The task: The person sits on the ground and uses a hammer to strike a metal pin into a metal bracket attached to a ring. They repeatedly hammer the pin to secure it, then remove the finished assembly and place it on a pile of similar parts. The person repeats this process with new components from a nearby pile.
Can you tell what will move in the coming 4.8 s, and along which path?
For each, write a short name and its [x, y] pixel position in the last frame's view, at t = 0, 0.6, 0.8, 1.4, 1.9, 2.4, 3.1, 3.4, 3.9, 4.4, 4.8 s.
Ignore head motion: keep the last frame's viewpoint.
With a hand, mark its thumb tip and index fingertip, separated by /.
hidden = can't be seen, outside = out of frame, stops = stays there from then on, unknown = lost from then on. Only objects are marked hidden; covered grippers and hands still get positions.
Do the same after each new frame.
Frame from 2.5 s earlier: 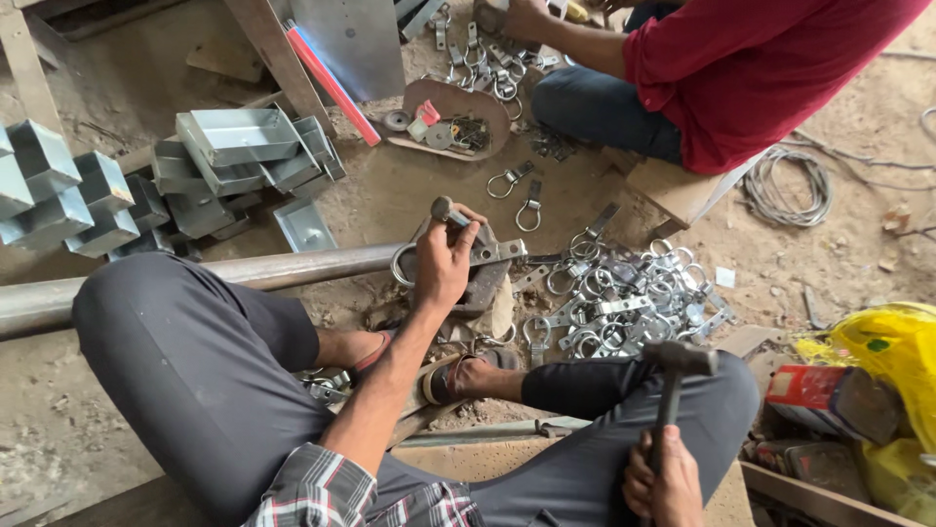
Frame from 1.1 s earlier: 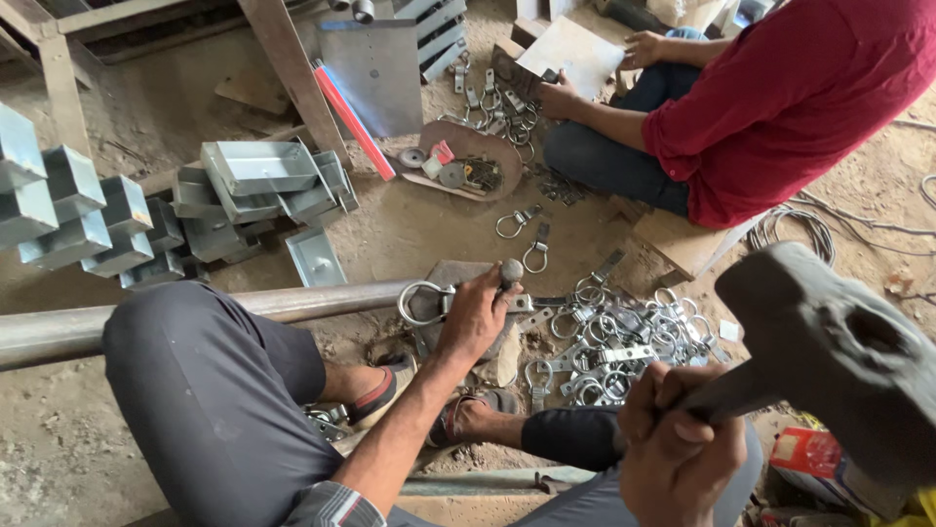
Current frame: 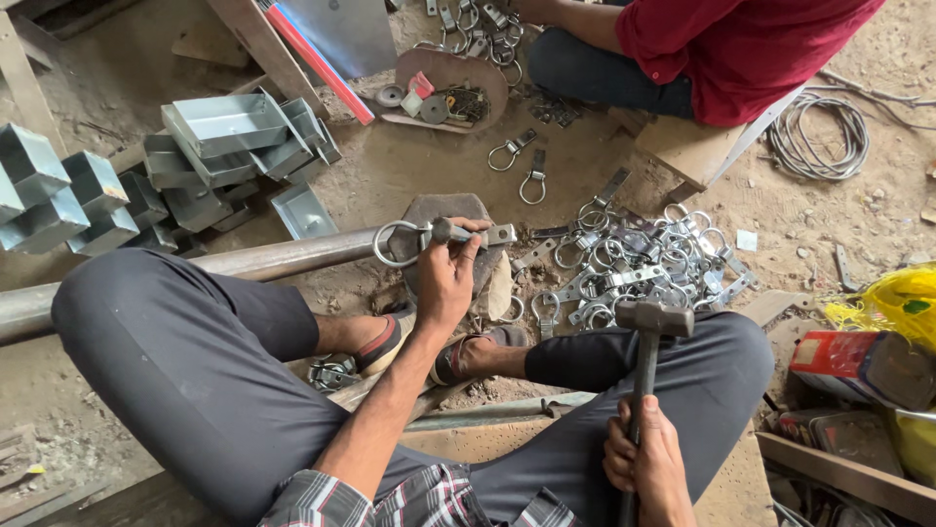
small steel sledge hammer: [649, 346] [596, 328] [656, 321] [628, 370] [663, 375] stops
steel punch rod: [453, 233] [481, 251] [491, 249] [444, 240] [411, 230] [427, 279] [425, 198] [457, 215] [464, 219] [469, 224] [478, 214]
metal bracket with ring: [443, 239] [443, 239] [443, 239] [409, 225] [420, 233] [454, 243] [450, 244] stops
left hand: [478, 234]/[480, 228] [494, 251]/[492, 240] [489, 252]/[493, 240] [471, 235]/[478, 234] [458, 239]/[424, 236] [409, 286]/[412, 281] [432, 216]/[448, 217] [469, 222]/[471, 211] [478, 227]/[480, 219] [487, 232]/[488, 223] [492, 227]/[491, 216]
right hand: [652, 395]/[622, 418] [593, 378]/[577, 401] [631, 380]/[599, 371] [633, 424]/[611, 454] [669, 425]/[637, 449] [675, 424]/[642, 450] stops

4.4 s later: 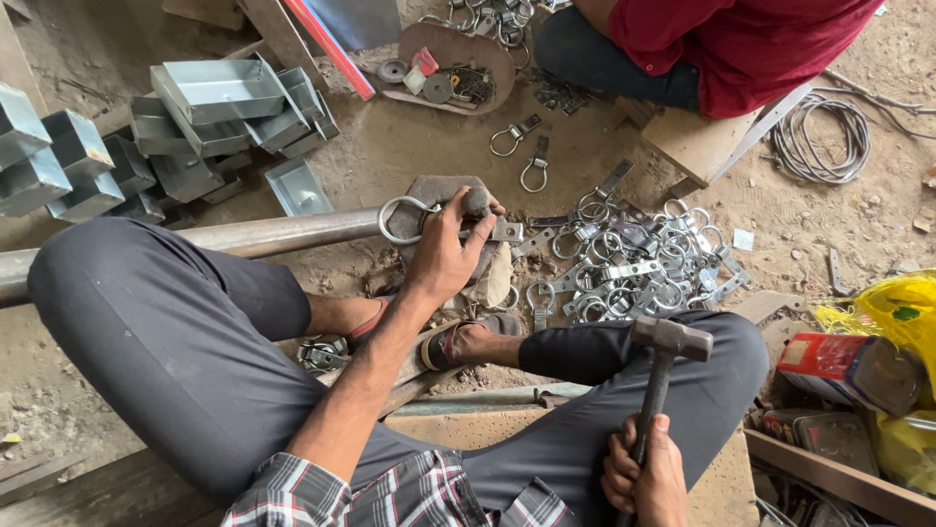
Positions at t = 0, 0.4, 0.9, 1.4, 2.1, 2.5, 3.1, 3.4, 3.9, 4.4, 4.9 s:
steel punch rod: [475, 206] [484, 197] [490, 200] [475, 196] [460, 199] [527, 226] [433, 191] [435, 194] [442, 196] [447, 194] [451, 196]
left hand: [493, 216]/[494, 207] [498, 210]/[497, 199] [503, 215]/[508, 209] [493, 208]/[492, 210] [491, 195]/[484, 210] [548, 199]/[530, 234] [438, 157]/[458, 203] [440, 160]/[457, 209] [449, 162]/[466, 210] [453, 161]/[472, 212] [458, 163]/[479, 213]

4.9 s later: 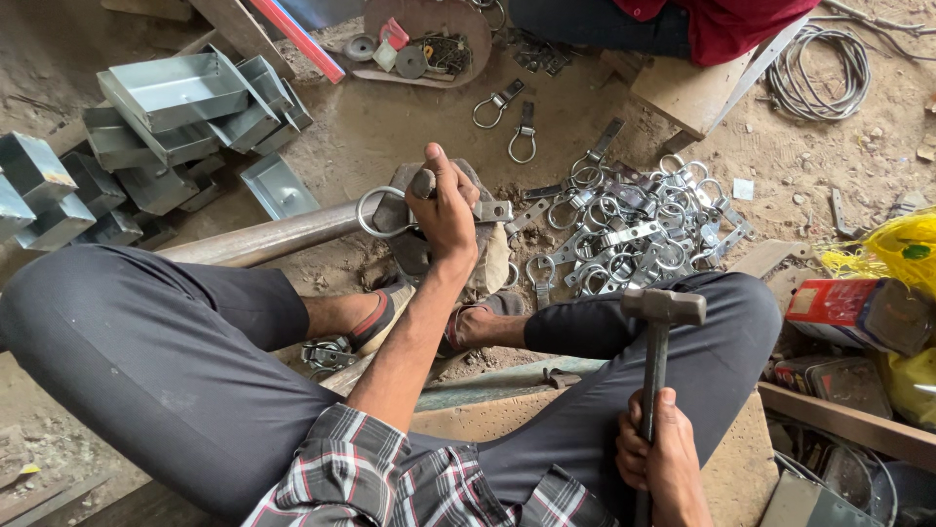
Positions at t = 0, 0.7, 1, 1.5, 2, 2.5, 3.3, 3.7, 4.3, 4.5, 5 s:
small steel sledge hammer: [658, 341] [649, 341] [642, 337] [651, 337] [652, 336] [650, 336] [656, 277] [581, 264] [683, 353] [675, 351] [672, 349]
steel punch rod: [426, 184] [476, 175] [449, 181] [421, 188] [421, 186] [430, 187] [484, 202] [476, 203] [409, 188] [419, 189] [429, 189]
left hand: [428, 148]/[459, 199] [486, 148]/[491, 186] [471, 153]/[480, 193] [447, 161]/[456, 195] [446, 156]/[456, 195] [456, 155]/[463, 195] [489, 173]/[496, 214] [485, 169]/[496, 210] [418, 148]/[448, 196] [427, 152]/[453, 198] [439, 157]/[461, 200]
right hand: [672, 383]/[637, 421] [662, 383]/[631, 420] [661, 381]/[634, 421] [667, 381]/[636, 419] [667, 382]/[636, 420] [666, 382]/[635, 420] [611, 353]/[599, 359] [585, 332]/[571, 365] [685, 405]/[651, 427] [680, 401]/[645, 425] [675, 399]/[644, 425]

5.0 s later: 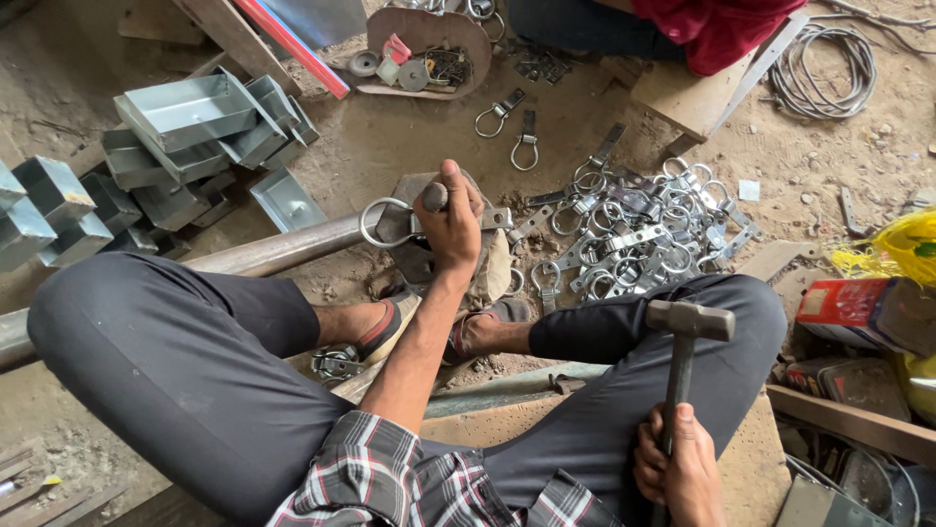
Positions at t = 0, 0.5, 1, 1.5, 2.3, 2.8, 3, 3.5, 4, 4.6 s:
small steel sledge hammer: [682, 353] [647, 341] [556, 232] [817, 355] [666, 181] [606, 262] [709, 349] [706, 365] stops
steel punch rod: [436, 198] [476, 203] [487, 209] [501, 211] [498, 208] [482, 198] [410, 194] [423, 196] [428, 196] [433, 198]
left hand: [446, 166]/[468, 208] [480, 173]/[491, 212] [489, 181]/[502, 215] [502, 186]/[514, 213] [503, 180]/[510, 215] [490, 171]/[500, 209] [422, 163]/[445, 203] [433, 162]/[460, 208] [438, 160]/[464, 209] [442, 166]/[469, 212]
right hand: [686, 403]/[655, 429] [646, 395]/[624, 424] [547, 305]/[554, 315] [591, 312]/[585, 319] [655, 298]/[622, 336] [624, 354]/[600, 378] [713, 415]/[676, 441] [715, 419]/[677, 448] stops

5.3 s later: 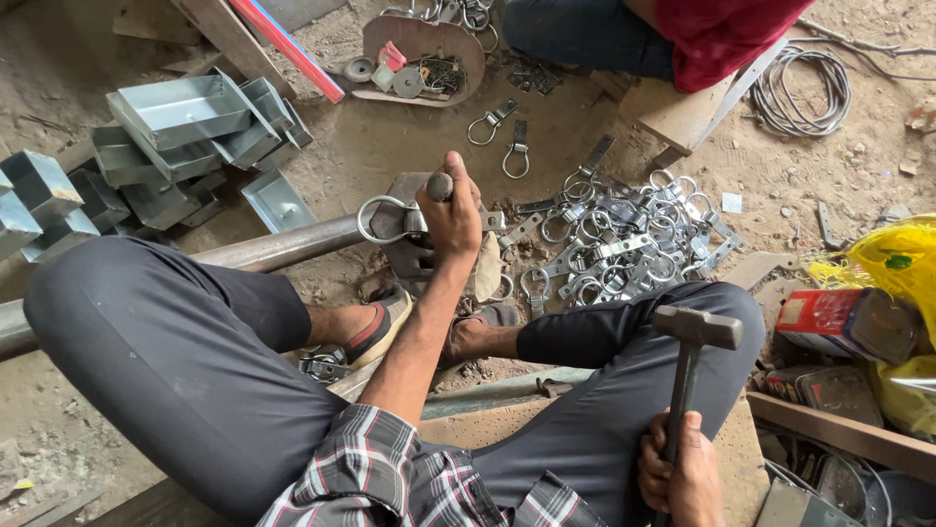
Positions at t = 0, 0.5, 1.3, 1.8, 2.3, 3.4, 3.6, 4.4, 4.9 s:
small steel sledge hammer: [687, 360] [678, 357] [638, 330] [513, 219] [541, 201] [695, 350] [692, 350] [586, 272] [536, 275]
steel punch rod: [440, 189] [436, 188] [474, 183] [483, 189] [486, 186] [430, 182] [440, 180] [432, 178] [456, 184]
left hand: [452, 160]/[472, 199] [446, 156]/[467, 201] [483, 155]/[488, 197] [491, 175]/[501, 173] [493, 160]/[501, 191] [439, 149]/[462, 193] [449, 150]/[470, 193] [447, 147]/[459, 192] [475, 153]/[484, 202]
right hand: [697, 412]/[659, 443] [690, 407]/[658, 443] [645, 380]/[625, 418] [537, 277]/[532, 302] [564, 272]/[554, 304] [702, 402]/[667, 432] [699, 400]/[665, 430] [591, 313]/[566, 349] [550, 301]/[527, 335]

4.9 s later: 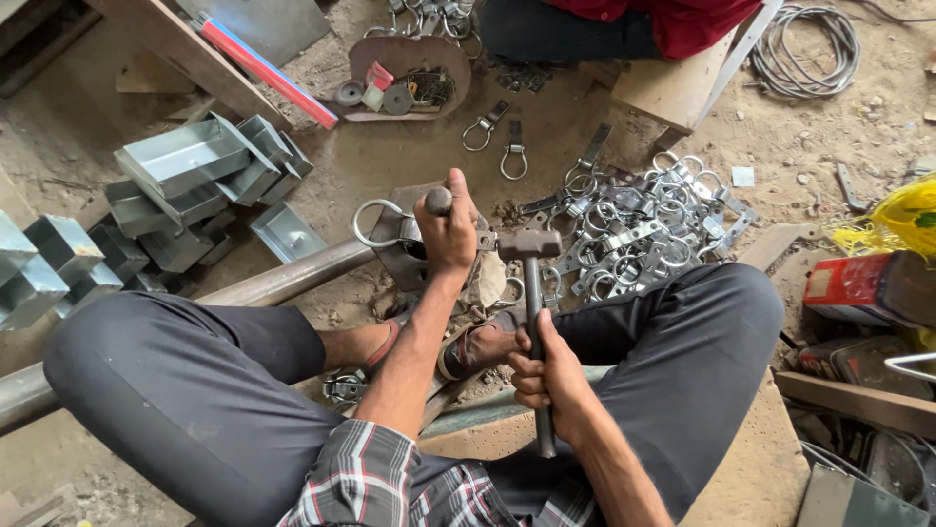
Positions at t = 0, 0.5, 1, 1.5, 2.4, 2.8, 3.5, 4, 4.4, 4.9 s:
small steel sledge hammer: [532, 285] [543, 246] [523, 223] [552, 214] [657, 344] [654, 347] [628, 339] [687, 321] [852, 217] [886, 275]
steel punch rod: [439, 203] [460, 222] [485, 227] [489, 230] [380, 216] [399, 219] [435, 218] [460, 233] [467, 229] [465, 224]
left hand: [453, 171]/[470, 218] [471, 192]/[476, 233] [493, 204]/[493, 229] [491, 206]/[498, 237] [388, 183]/[419, 229] [407, 187]/[435, 231] [450, 192]/[463, 233] [468, 205]/[475, 242] [471, 203]/[474, 238] [470, 201]/[473, 233]
right hand: [549, 311]/[528, 348] [553, 314]/[554, 344] [556, 309]/[548, 342] [578, 297]/[571, 341] [671, 396]/[648, 436] [669, 397]/[644, 437] [646, 394]/[625, 436] [555, 339]/[554, 341] [662, 310]/[619, 325] [622, 315]/[587, 338]

